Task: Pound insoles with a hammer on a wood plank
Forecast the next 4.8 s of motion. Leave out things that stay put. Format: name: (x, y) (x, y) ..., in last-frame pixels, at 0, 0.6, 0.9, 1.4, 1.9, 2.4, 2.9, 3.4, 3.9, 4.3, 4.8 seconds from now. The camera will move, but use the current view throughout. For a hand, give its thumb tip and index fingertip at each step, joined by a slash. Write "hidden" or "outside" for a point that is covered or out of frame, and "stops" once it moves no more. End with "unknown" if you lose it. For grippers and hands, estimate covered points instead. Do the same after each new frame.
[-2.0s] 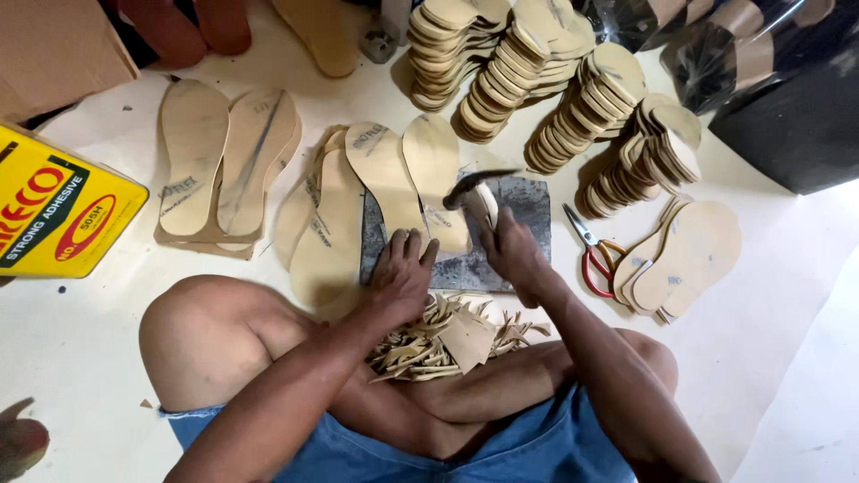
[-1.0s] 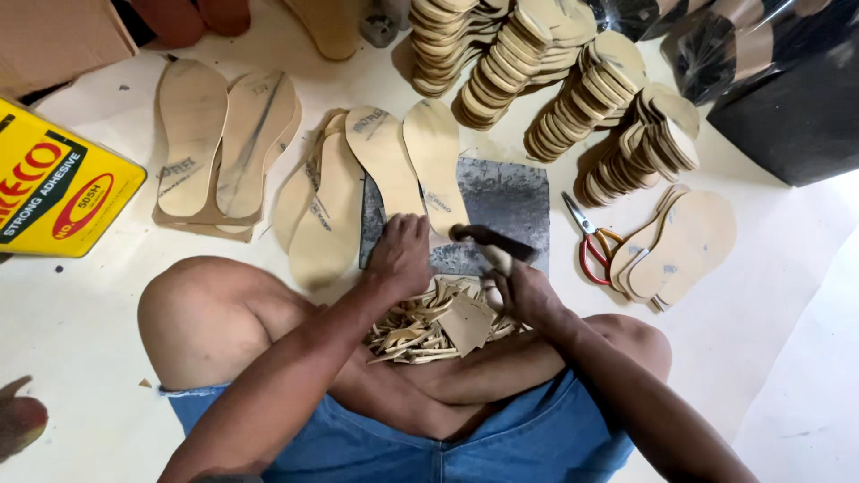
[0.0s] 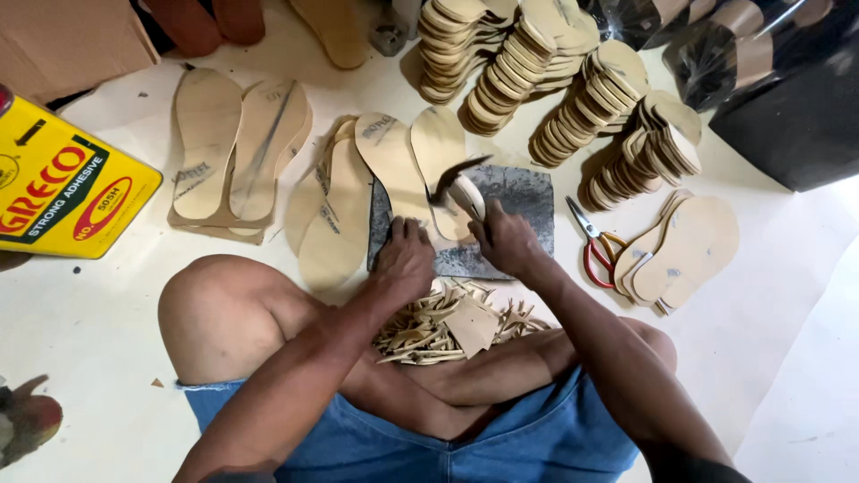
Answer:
hammer with wooden handle: (464, 189) (489, 178) (491, 213) (491, 233) (446, 189) (424, 192) (415, 218) (448, 259) (470, 233) (460, 222) (445, 187)
left hand: (431, 273)/(417, 234) (434, 275)/(416, 230) (435, 278)/(418, 232) (438, 289)/(424, 239) (427, 293)/(415, 240) (439, 283)/(425, 243) (367, 208)/(363, 188) (385, 228)/(381, 207) (409, 277)/(399, 232) (412, 282)/(401, 232) (413, 271)/(400, 232)
right hand: (462, 227)/(481, 220) (487, 212)/(503, 214) (492, 251)/(507, 246) (488, 269)/(501, 259) (447, 236)/(463, 227) (426, 237)/(441, 223) (427, 261)/(436, 249) (453, 284)/(468, 275) (477, 272)/(487, 262) (456, 260)/(470, 253) (451, 227)/(464, 227)

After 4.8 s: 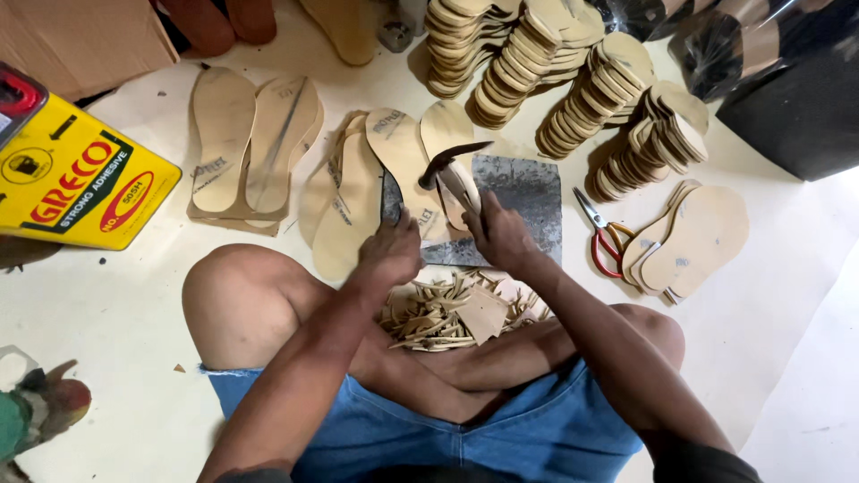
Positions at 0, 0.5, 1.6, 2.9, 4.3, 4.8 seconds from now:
hammer with wooden handle: (455, 178) (457, 231) (553, 231) (611, 220) (505, 211) (503, 231)
tan insole with printed toe: (405, 166) (408, 169) (218, 121) stops
tan insole: (447, 140) (447, 140) (270, 142) stops
tan insole: (352, 205) (352, 205) (352, 205) (509, 124) (491, 178) (487, 181)
left hand: (424, 261)/(411, 224) (428, 255)/(407, 197) (185, 141)/(134, 139) (424, 142)/(399, 121) (448, 230)/(441, 207) (432, 236)/(440, 211)
right hand: (461, 217)/(474, 217) (463, 268)/(476, 257) (528, 241)/(528, 250) (569, 233)/(577, 240) (501, 253)/(513, 248) (489, 263)/(502, 254)

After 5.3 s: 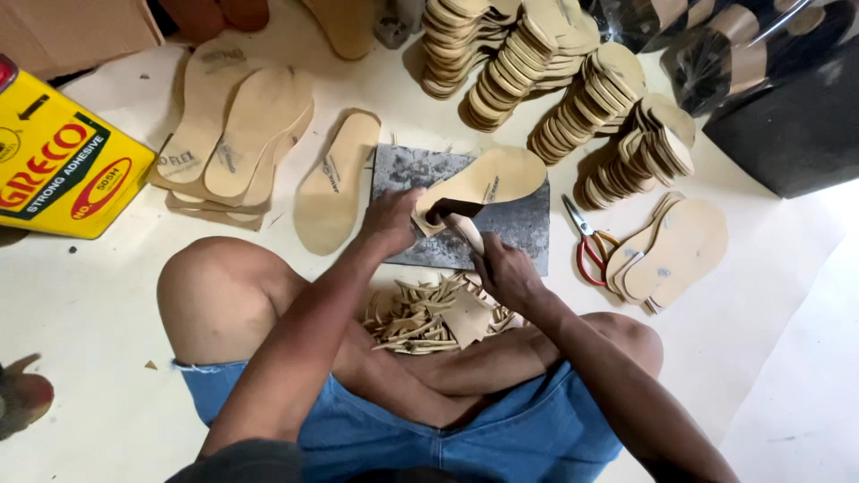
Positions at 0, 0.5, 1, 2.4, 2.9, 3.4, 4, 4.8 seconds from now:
hammer with wooden handle: (460, 224) (447, 218) (479, 176) (472, 242) (537, 240) (533, 239) (530, 239) (529, 223)
tan insole: (481, 184) (484, 190) (480, 188) (484, 189) (458, 172) (240, 102) stops
tan insole: (336, 181) (336, 181) (336, 181) (336, 181) (336, 181) (336, 181) (367, 175) (475, 161)
left hand: (409, 223)/(425, 195) (426, 230)/(395, 171) (431, 227)/(401, 170) (418, 232)/(421, 200) (409, 167)/(402, 158) (223, 128)/(150, 111) (356, 138)/(347, 149) (421, 177)/(414, 131)
right hand: (469, 262)/(477, 247) (454, 254)/(465, 245) (469, 216)/(484, 216) (475, 275)/(484, 266) (522, 254)/(513, 262) (508, 248)/(500, 257) (503, 247)/(499, 258) (503, 250)/(516, 249)

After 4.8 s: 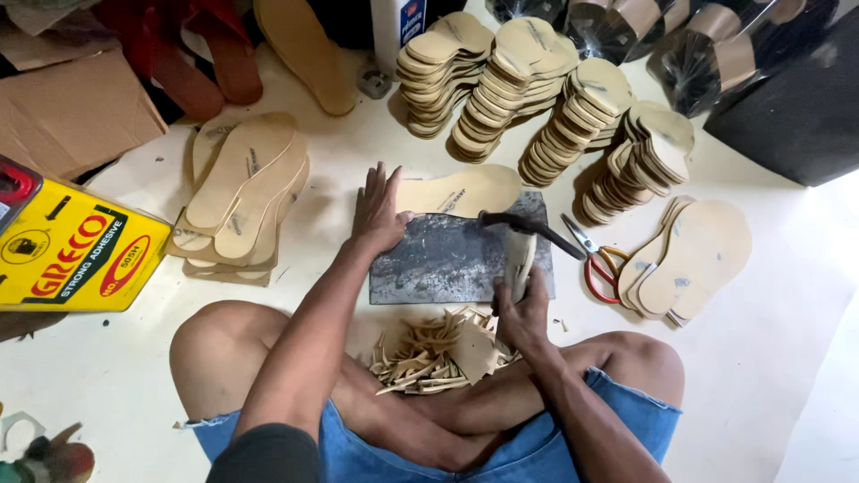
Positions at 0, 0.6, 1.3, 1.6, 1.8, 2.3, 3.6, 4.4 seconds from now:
hammer with wooden handle: (521, 246) (513, 216) (468, 208) (481, 241) (488, 257) (468, 247) (442, 235) (467, 210)
tan insole: (454, 195) (467, 216) (469, 213) (472, 212) (470, 211) (469, 209) (471, 211) (471, 216)
left hand: (412, 213)/(399, 170) (435, 260)/(431, 230) (436, 259)/(425, 238) (437, 262)/(426, 242) (430, 249)/(424, 242) (400, 254)/(421, 238) (432, 252)/(377, 201) (431, 259)/(413, 230)
right hand: (498, 275)/(512, 272) (492, 253)/(508, 241) (468, 244)/(483, 241) (476, 284)/(491, 276) (487, 286)/(499, 279) (475, 289)/(486, 277) (447, 276)/(459, 266) (465, 251)/(479, 251)

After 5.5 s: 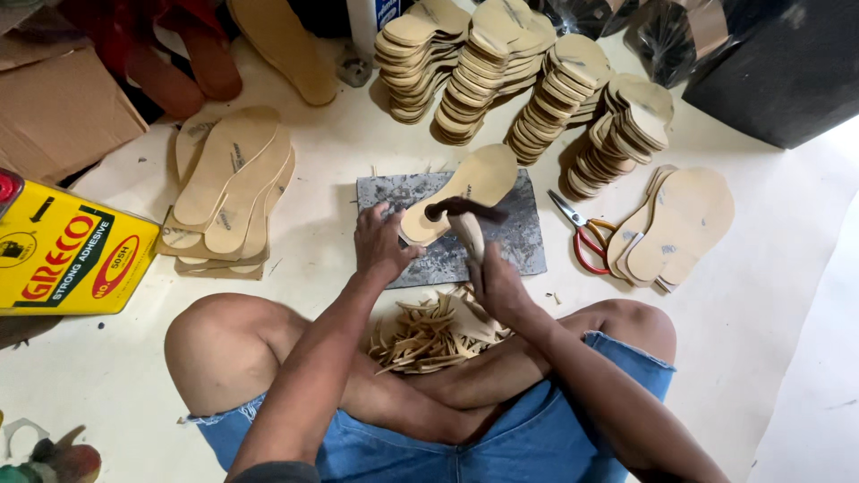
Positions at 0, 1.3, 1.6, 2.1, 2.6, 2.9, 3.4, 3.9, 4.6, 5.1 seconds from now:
hammer with wooden handle: (466, 225) (498, 262) (486, 308) (492, 318) (492, 318) (492, 318) (492, 318) (490, 306) stops
tan insole: (463, 190) (233, 174) stops
bunch of tan insoles: (674, 225) (674, 225) (674, 225) (678, 231) (668, 237) (601, 262) (332, 218) (307, 183) (300, 152) (291, 185)
left hand: (425, 251)/(401, 212) (218, 219)/(192, 209) (242, 202)/(223, 187) (258, 202)/(241, 185) (295, 215)/(279, 194) (367, 245)/(383, 216) (329, 203)/(320, 183) (331, 224)/(272, 177) (291, 143)/(279, 139) (307, 219)/(245, 169)
right hand: (458, 267)/(471, 262) (483, 288)/(513, 257) (481, 335)/(497, 307) (654, 234)/(704, 249) (680, 237)/(682, 237) (611, 287)/(613, 269) (473, 287)/(467, 264) (482, 299)/(482, 292) (486, 290)/(481, 283) (484, 293)/(486, 290)

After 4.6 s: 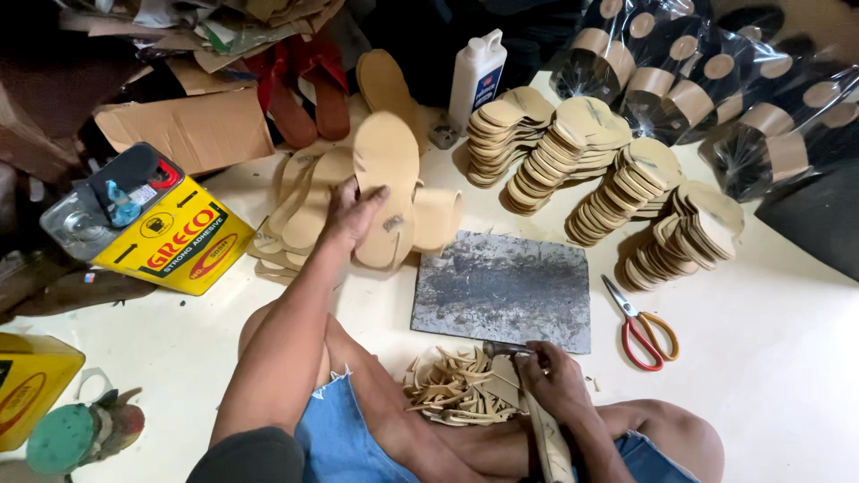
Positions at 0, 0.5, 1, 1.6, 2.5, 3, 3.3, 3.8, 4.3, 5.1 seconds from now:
hammer with wooden handle: (532, 376) (533, 377) (531, 376) (551, 359) (510, 271) (527, 273) (530, 285) (605, 302) (550, 283) (497, 303)
bunch of tan insoles: (392, 195) (372, 220) (365, 224) stops
tan insole with short logo: hidden hidden (422, 209) (512, 262) (521, 252) (512, 256) stops
left hand: (390, 186)/(378, 181) (378, 252)/(338, 199) (422, 242)/(404, 212) (468, 301)/(469, 272) (478, 294)/(472, 269) (476, 300)/(468, 273) (481, 299)/(473, 271) (528, 369)/(532, 343) (470, 301)/(468, 269) (455, 291)/(469, 280)
right hand: (530, 356)/(525, 349) (527, 359)/(530, 356) (520, 386)/(532, 356) (535, 379)/(539, 384) (493, 302)/(514, 285) (519, 307)/(535, 300) (520, 315)/(536, 313) (583, 318)/(587, 322) (524, 303)/(541, 301) (494, 335)/(508, 327)

